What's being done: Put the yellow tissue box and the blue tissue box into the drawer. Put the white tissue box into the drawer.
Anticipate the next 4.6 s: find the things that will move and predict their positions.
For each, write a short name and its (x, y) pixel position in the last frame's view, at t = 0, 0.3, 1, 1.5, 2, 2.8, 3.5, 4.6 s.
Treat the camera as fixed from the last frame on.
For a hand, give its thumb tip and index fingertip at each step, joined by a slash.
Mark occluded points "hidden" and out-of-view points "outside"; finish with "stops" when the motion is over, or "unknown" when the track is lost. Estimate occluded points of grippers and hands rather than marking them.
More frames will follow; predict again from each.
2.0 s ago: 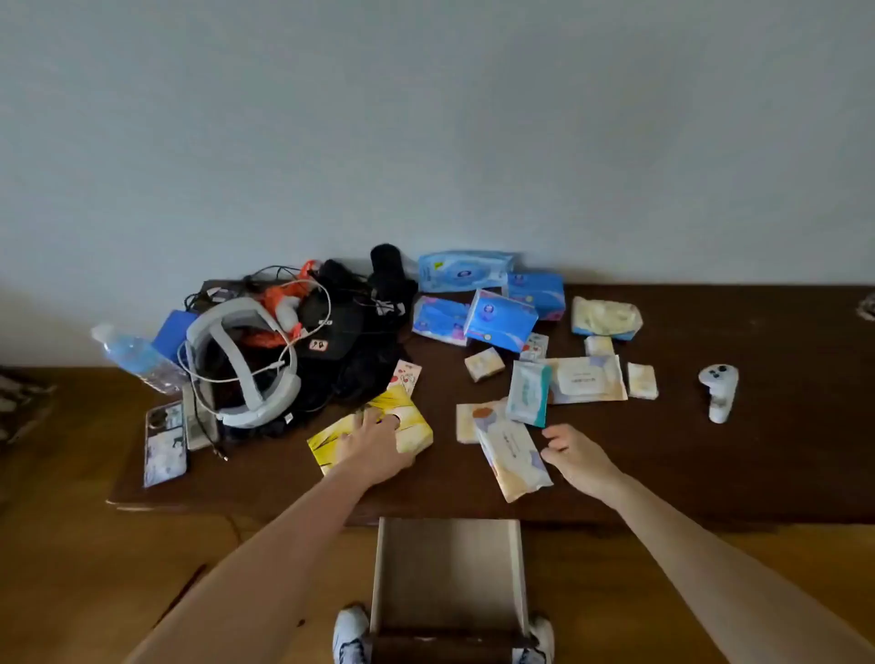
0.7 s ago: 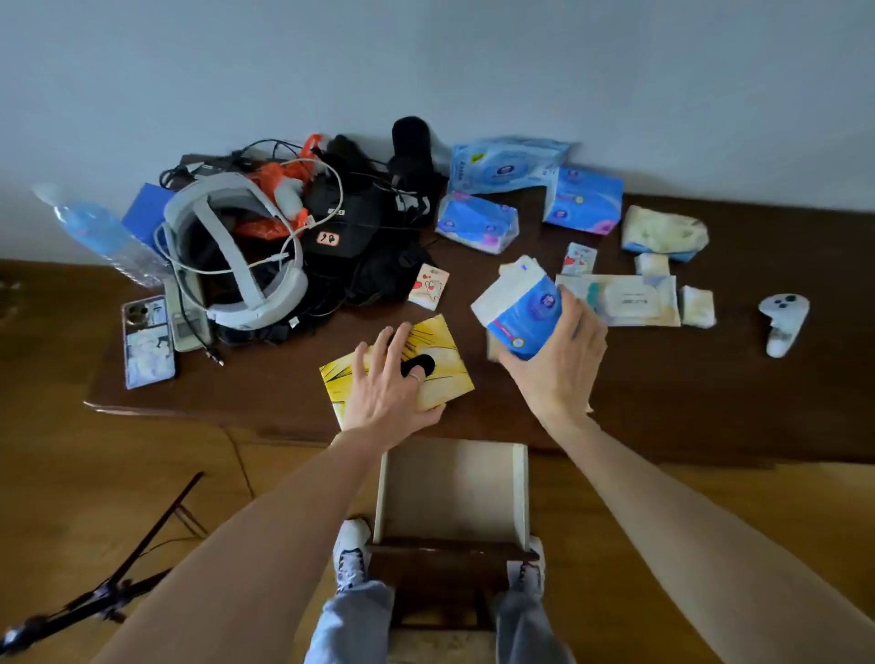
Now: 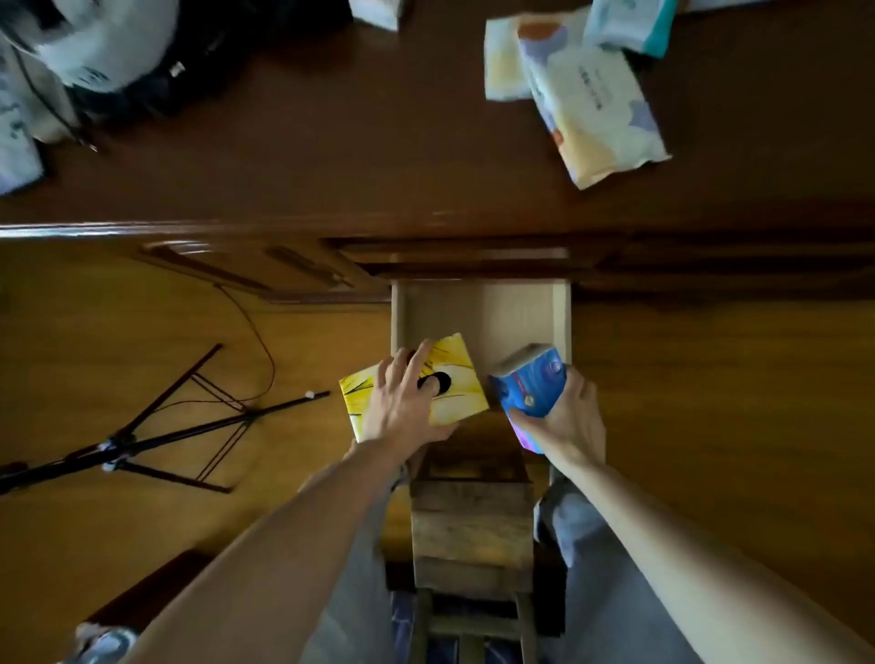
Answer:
yellow tissue box: (414, 387) (438, 352) (442, 362) (440, 376) stops
blue soft tissue pack: (530, 392) (517, 357) (517, 350) (516, 356) (499, 377) stops
small cream pocket tissue pack: (506, 59) (506, 59) (506, 59) (506, 59) (506, 59) (506, 59) (506, 59) outside
left hand: (453, 429)/(427, 396) (470, 385)/(452, 334) (465, 384)/(463, 330) (459, 390)/(459, 348) (459, 390)/(459, 345) (464, 340)/(466, 313) (484, 85)/(481, 26) (583, 27)/outside
right hand: (505, 412)/(561, 371) (496, 370)/(542, 339) (502, 352)/(547, 321) (503, 358)/(547, 329) (485, 366)/(499, 348) (499, 326)/(512, 298) (548, 70)/(582, 25) outside

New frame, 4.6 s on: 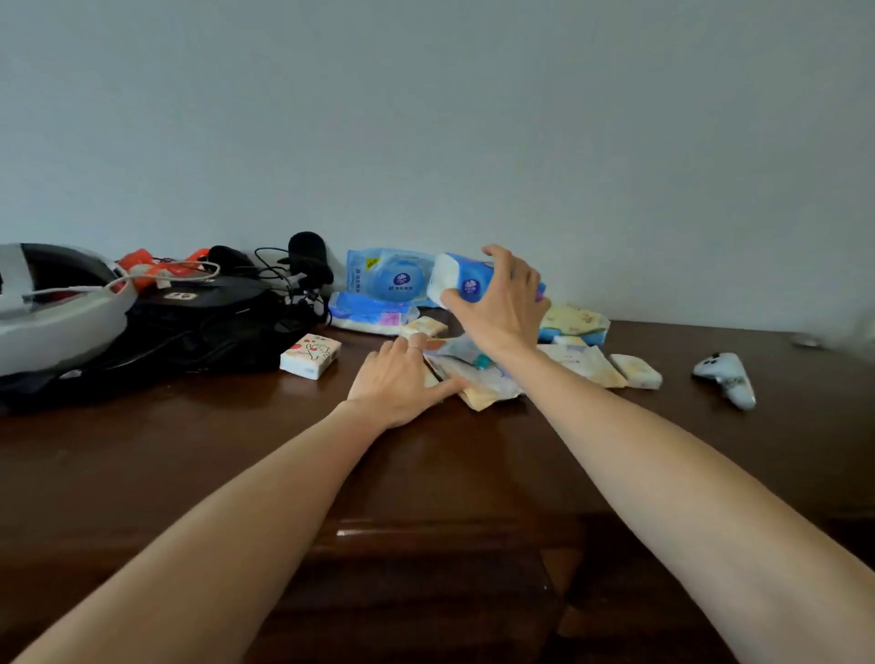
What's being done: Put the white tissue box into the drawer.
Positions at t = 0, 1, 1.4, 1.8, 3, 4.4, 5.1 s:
blue soft tissue pack: (481, 282) outside outside outside outside outside outside
small cream pocket tissue pack: (428, 372) outside outside outside outside outside outside
left hand: (468, 382)/(425, 343) outside outside outside outside outside outside
right hand: (448, 293)/(486, 255) outside outside outside outside outside outside

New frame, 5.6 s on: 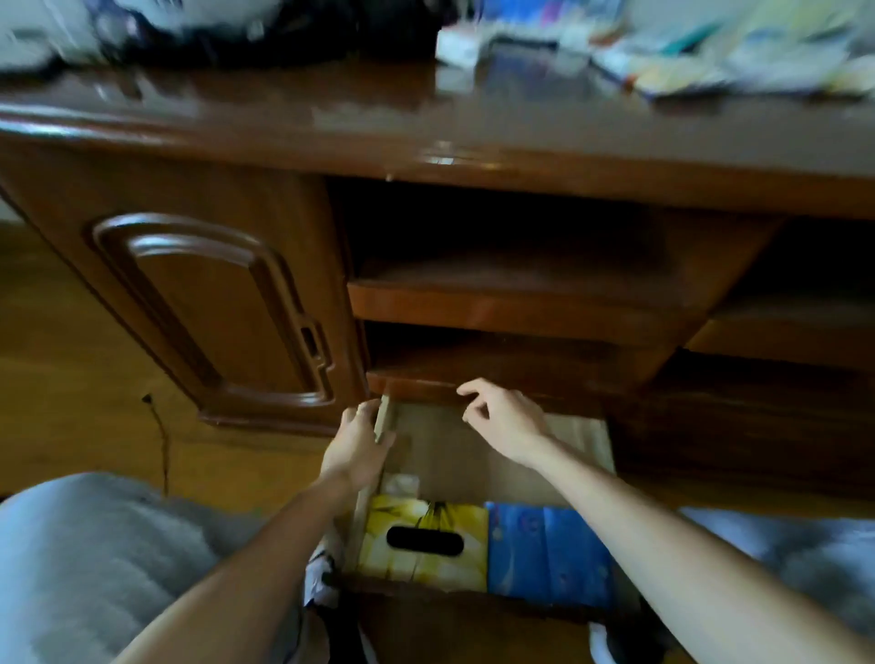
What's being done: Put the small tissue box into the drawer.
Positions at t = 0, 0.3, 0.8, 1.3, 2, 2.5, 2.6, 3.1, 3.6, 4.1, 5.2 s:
small cream pocket tissue pack: (401, 485) (401, 485) (401, 485) (401, 485) (401, 485) (401, 485) (401, 485) (401, 485) (416, 443) (409, 446) (404, 477)
small cream pocket tissue pack: (588, 33) (588, 33) (588, 33) (559, 39) (531, 350) (458, 468) (445, 473) (436, 463) (448, 466) (448, 466) (423, 478)
small pink cartoon tissue pack: (465, 44) (465, 44) (490, 25) (494, 51) (430, 309) (386, 464) (384, 464) (388, 450) (379, 451) (378, 451) (390, 448)
left hand: (391, 428)/(380, 401) (448, 238)/(465, 225) (494, 43)/(496, 12) (491, 59)/(488, 35) (440, 341)/(410, 256) (402, 482)/(379, 444) (398, 479)/(378, 445) (387, 471)/(381, 430) (384, 473)/(373, 432) (383, 471)/(373, 432) (393, 464)/(371, 433)
right hand: (469, 407)/(459, 391) (628, 162)/(609, 144) (602, 67)/(630, 115) (551, 47)/(579, 30) (503, 364)/(525, 293) (441, 468)/(462, 463) (437, 458)/(453, 460) (427, 487)/(427, 454) (421, 460)/(429, 458) (420, 455)/(434, 433) (421, 475)/(434, 465)

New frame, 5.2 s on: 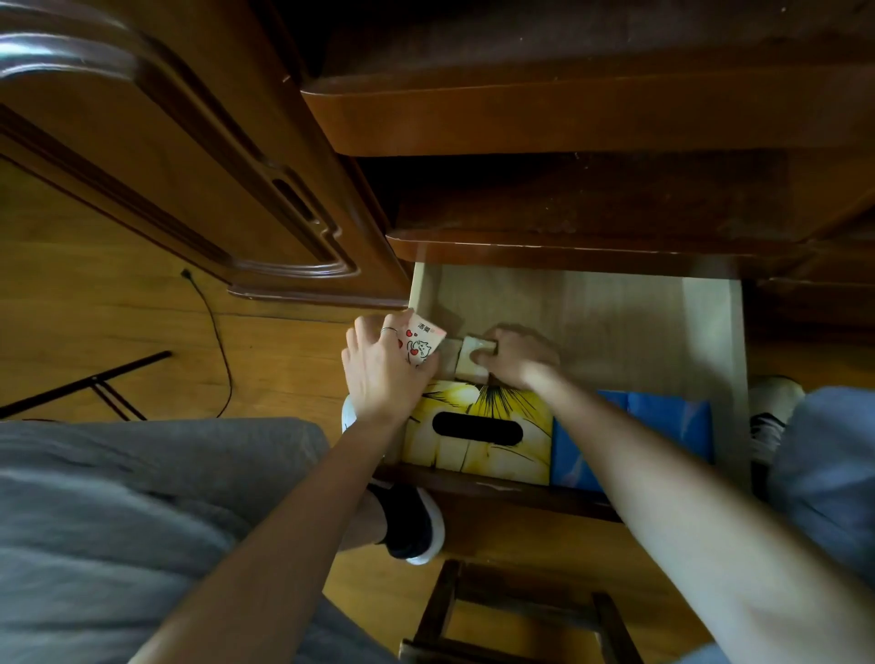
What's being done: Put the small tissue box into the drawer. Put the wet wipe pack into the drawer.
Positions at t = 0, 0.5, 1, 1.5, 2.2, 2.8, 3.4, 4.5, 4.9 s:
small pink cartoon tissue pack: (421, 340) (522, 340) (509, 365) stops
small light-blue cartoon tissue pack: outside outside outside outside outside outside outside hidden (436, 340)
left hand: (433, 351)/(403, 313) (466, 335)/(461, 292) (467, 357)/(473, 337) (441, 351)/(465, 327) unknown
right hand: (472, 353)/(489, 339) (532, 329)/(529, 314) (515, 357)/(513, 349) (564, 347)/(548, 329) unknown

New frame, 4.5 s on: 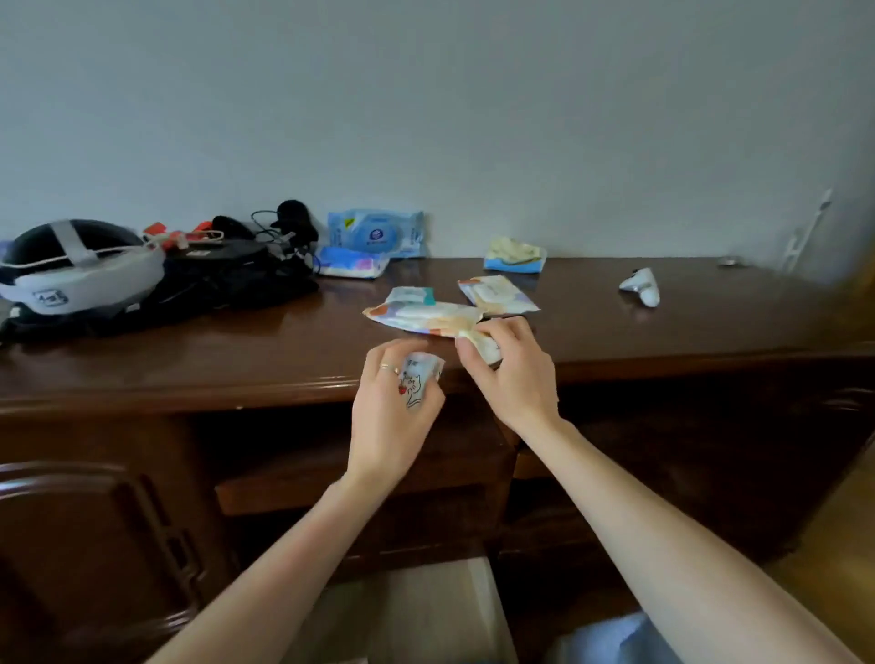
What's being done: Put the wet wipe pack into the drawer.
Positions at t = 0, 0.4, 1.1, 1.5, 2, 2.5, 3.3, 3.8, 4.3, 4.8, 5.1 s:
small light-blue cartoon tissue pack: (418, 378) (284, 634) outside outside outside outside outside (293, 639) (319, 642) (322, 631) (322, 631)
small cream pocket tissue pack: (480, 345) (433, 487) outside (382, 640) (331, 614) (298, 636) (292, 647) (292, 641) stops
left hand: (435, 385)/(426, 342) (304, 636)/(272, 602) outside/(262, 656) outside/(262, 647) (274, 652)/(243, 638) (268, 650)/(236, 639) (272, 654)/(243, 639) (316, 640)/(282, 608) outside/(250, 647) outside/(245, 650) outside/(248, 652)
right hand: (463, 339)/(472, 334) (374, 576)/(400, 569) outside/(384, 638) (385, 642)/(386, 607) (339, 605)/(344, 588) (292, 635)/(323, 643) (310, 645)/(307, 632) (303, 640)/(302, 630) (323, 640)/(325, 624) (366, 639)/(371, 635) outside

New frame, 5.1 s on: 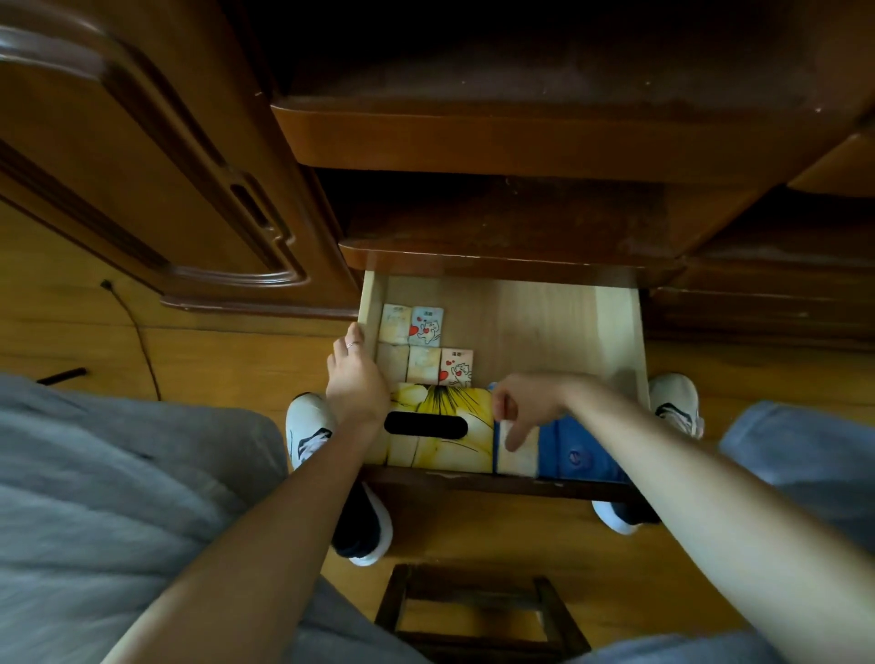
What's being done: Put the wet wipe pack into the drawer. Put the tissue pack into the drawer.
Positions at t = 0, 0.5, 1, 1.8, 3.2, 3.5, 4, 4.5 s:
small cream pocket tissue pack: (517, 449) (452, 342) (410, 326) (416, 333) (455, 330) (458, 328) (464, 345) (464, 345)
left hand: (362, 369)/(352, 325) (452, 347)/(440, 316) (406, 327)/(395, 307) (400, 330)/(401, 310) (375, 342)/(374, 320) (376, 346)/(371, 316) (399, 237)/(406, 205) outside
right hand: (509, 449)/(504, 425) (459, 331)/(452, 326) (471, 360)/(468, 338) (476, 365)/(473, 358) (462, 325)/(465, 300) (466, 319)/(481, 288) (567, 207)/(543, 205) outside

